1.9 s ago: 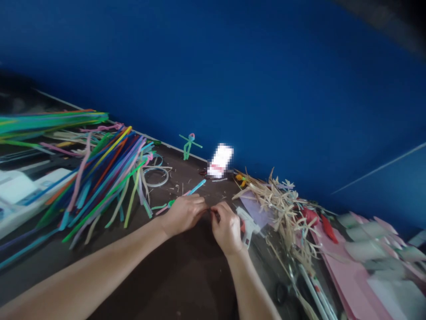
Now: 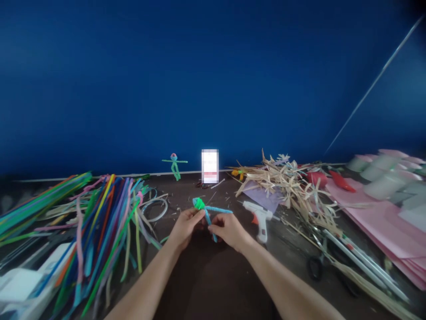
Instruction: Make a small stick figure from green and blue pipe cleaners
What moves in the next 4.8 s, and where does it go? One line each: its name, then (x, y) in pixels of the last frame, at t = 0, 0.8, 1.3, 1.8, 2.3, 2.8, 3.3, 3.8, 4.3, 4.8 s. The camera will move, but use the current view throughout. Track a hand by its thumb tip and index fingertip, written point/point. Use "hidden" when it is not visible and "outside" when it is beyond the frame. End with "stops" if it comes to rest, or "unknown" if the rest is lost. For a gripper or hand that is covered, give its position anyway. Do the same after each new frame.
green and blue pipe cleaner figure: (203, 209) (200, 212) (205, 209) (210, 201) (200, 206) (198, 206) (196, 206) (197, 207) stops
left hand: (207, 211)/(206, 219) (203, 214)/(205, 212) (194, 205)/(207, 210) (205, 210)/(213, 205) (205, 207)/(212, 205) (201, 206)/(209, 206) (198, 206)/(206, 205) (203, 210)/(207, 209) (201, 210)/(209, 213) (200, 211)/(207, 216)
right hand: (209, 228)/(211, 232) (217, 217)/(215, 217) (213, 217)/(211, 219) (214, 212)/(215, 212) (207, 222)/(205, 233) (207, 222)/(205, 232) (212, 217)/(207, 229) (206, 228)/(207, 233) (204, 232)/(206, 235) (212, 216)/(213, 208)

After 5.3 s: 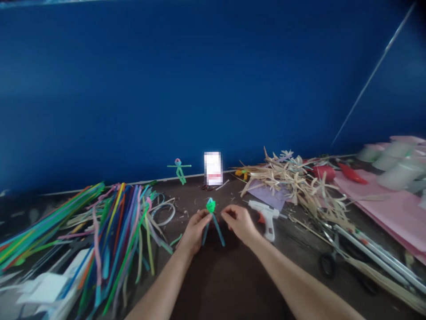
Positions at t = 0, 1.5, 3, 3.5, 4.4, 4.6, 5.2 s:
green and blue pipe cleaner figure: (212, 212) (215, 214) (208, 207) (211, 207) (212, 209) (213, 209) (185, 203)
left hand: (213, 215)/(214, 215) (216, 217)/(216, 218) (209, 211)/(211, 208) (210, 211)/(214, 210) (210, 213)/(213, 213) (210, 213)/(211, 213) (186, 204)/(187, 204)
right hand: (222, 213)/(222, 217) (222, 217)/(219, 217) (217, 224)/(218, 228) (216, 227)/(218, 230) (212, 230)/(213, 233) (212, 230)/(213, 233) (229, 195)/(230, 206)

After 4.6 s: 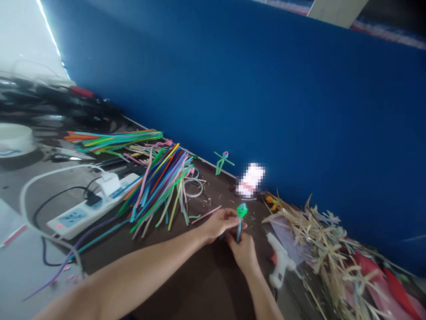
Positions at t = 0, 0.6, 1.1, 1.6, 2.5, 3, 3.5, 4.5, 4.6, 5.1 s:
green and blue pipe cleaner figure: (241, 216) (220, 193) (236, 214) (233, 211) (235, 211) (235, 211) (235, 211) (234, 211) (235, 212) (236, 214)
long yellow-green pipe cleaner: hidden hidden hidden hidden hidden hidden (244, 188) (257, 282) (258, 285) (260, 312)
left hand: (241, 219)/(239, 219) (220, 195)/(220, 196) (235, 214)/(237, 217) stops
right hand: (228, 232)/(226, 235) (263, 215)/(258, 225) (278, 215)/(266, 227) (249, 224)/(249, 224) (170, 246)/(165, 249) (172, 210)/(170, 213) (267, 198)/(252, 191) (243, 220)/(238, 215) (243, 222)/(237, 216) (243, 228)/(234, 225)

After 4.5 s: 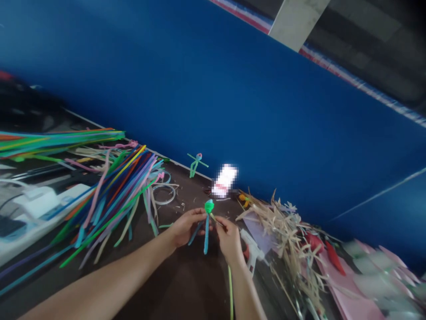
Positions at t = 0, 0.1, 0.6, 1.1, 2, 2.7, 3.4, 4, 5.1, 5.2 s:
green and blue pipe cleaner figure: (208, 213) (209, 214) (210, 217) (211, 218) (209, 215) (200, 214) stops
long yellow-green pipe cleaner: (230, 281) (231, 284) (233, 309) hidden hidden (227, 277) stops
left hand: (208, 216)/(208, 214) (209, 216)/(209, 215) (211, 219)/(211, 219) (212, 219)/(212, 221) (212, 219)/(212, 218) (212, 217)/(205, 213) (216, 223)/(214, 221) (216, 219)/(216, 220) (214, 218)/(214, 223) (214, 218)/(213, 225)
right hand: (217, 222)/(212, 218) (217, 224)/(212, 219) (217, 230)/(209, 228) (217, 231)/(209, 232) (218, 227)/(212, 221) (218, 223)/(217, 218) (218, 221)/(217, 227) (217, 223)/(215, 222) (219, 224)/(220, 218) (220, 223)/(220, 218)

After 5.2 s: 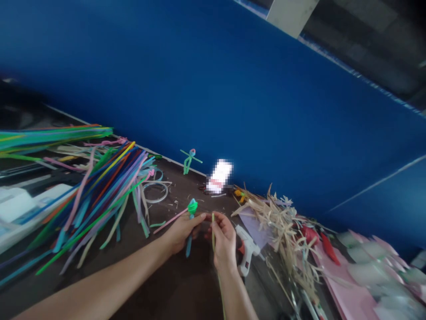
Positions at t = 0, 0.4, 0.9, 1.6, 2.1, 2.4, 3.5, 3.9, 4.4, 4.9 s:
long yellow-green pipe cleaner: (218, 274) (219, 273) (219, 273) (221, 274) (220, 272) (218, 273) (205, 273) stops
right hand: (213, 220)/(214, 214) (214, 222)/(215, 216) (214, 222)/(216, 215) (215, 217)/(214, 217) (216, 219)/(215, 218) (216, 219)/(215, 220) (215, 221)/(213, 220) (214, 222)/(212, 222) stops

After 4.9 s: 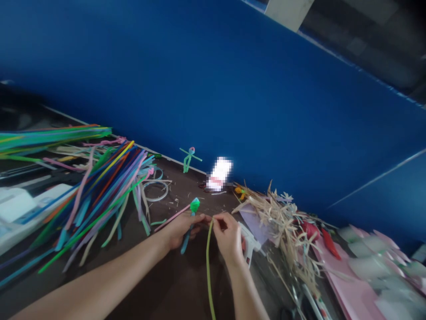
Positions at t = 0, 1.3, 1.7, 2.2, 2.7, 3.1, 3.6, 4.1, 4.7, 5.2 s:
green and blue pipe cleaner figure: (194, 212) (196, 213) (196, 213) (196, 213) (197, 214) (196, 213) (200, 210) (202, 202) (192, 205) (194, 204)
long yellow-green pipe cleaner: (208, 268) (207, 272) (206, 272) (207, 273) (205, 273) (204, 272) (207, 272) (204, 271) (193, 266) (196, 266)
left hand: (207, 215)/(210, 220) (208, 218)/(212, 222) (209, 218)/(211, 222) (210, 217)/(212, 221) (210, 219)/(213, 222) (210, 218)/(212, 220) (207, 214)/(207, 211) (209, 224)/(218, 218) (210, 216)/(208, 217) (209, 215)/(207, 214)

